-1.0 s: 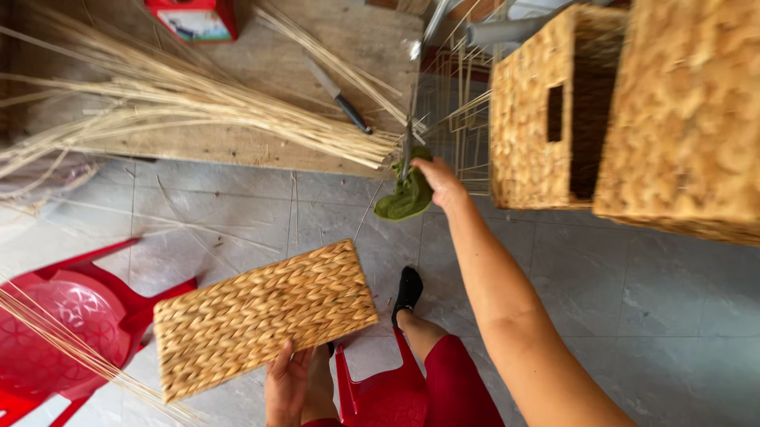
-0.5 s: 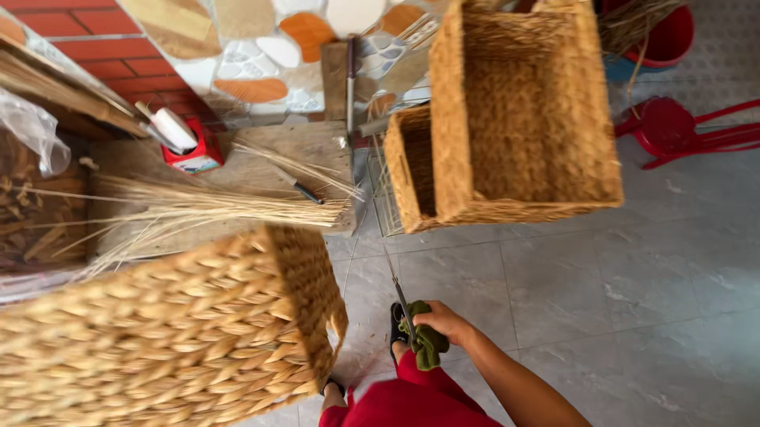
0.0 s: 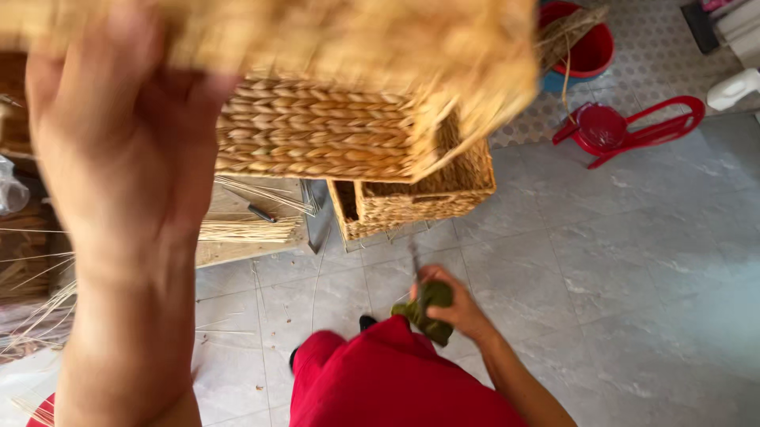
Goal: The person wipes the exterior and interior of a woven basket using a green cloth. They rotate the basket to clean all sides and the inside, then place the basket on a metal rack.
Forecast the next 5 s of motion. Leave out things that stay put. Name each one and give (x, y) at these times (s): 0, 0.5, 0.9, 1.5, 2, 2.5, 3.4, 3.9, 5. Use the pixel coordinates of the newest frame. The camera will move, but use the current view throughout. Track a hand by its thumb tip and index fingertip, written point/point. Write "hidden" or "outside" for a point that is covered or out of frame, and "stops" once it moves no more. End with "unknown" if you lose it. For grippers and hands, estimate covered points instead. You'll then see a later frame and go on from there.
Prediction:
woven rectangular basket: (309, 83) (415, 99) (444, 79) (474, 67) (515, 16) stops
green cloth: (430, 311) (563, 260) (542, 230) (589, 173) (590, 149) (556, 143) (593, 129) (383, 181) (281, 97)
large metal scissors: (417, 275) (649, 235) (606, 175) (664, 98) (631, 112) (578, 103) (652, 87) (351, 161) (202, 228)
left hand: (129, 39)/(128, 24) outside (381, 53)/outside (339, 71)/(333, 27) (395, 117)/(379, 100) (434, 123)/(427, 103) (447, 131)/(429, 129) (354, 147)/(349, 133) (189, 219)/(208, 217)
right hand: (428, 310)/(422, 279) (575, 245)/(589, 224) (556, 201)/(566, 191) (617, 135)/(619, 129) (611, 118)/(608, 115) (567, 113)/(563, 111) (598, 120)/(604, 110) (378, 194)/(367, 172) (276, 94)/(282, 81)

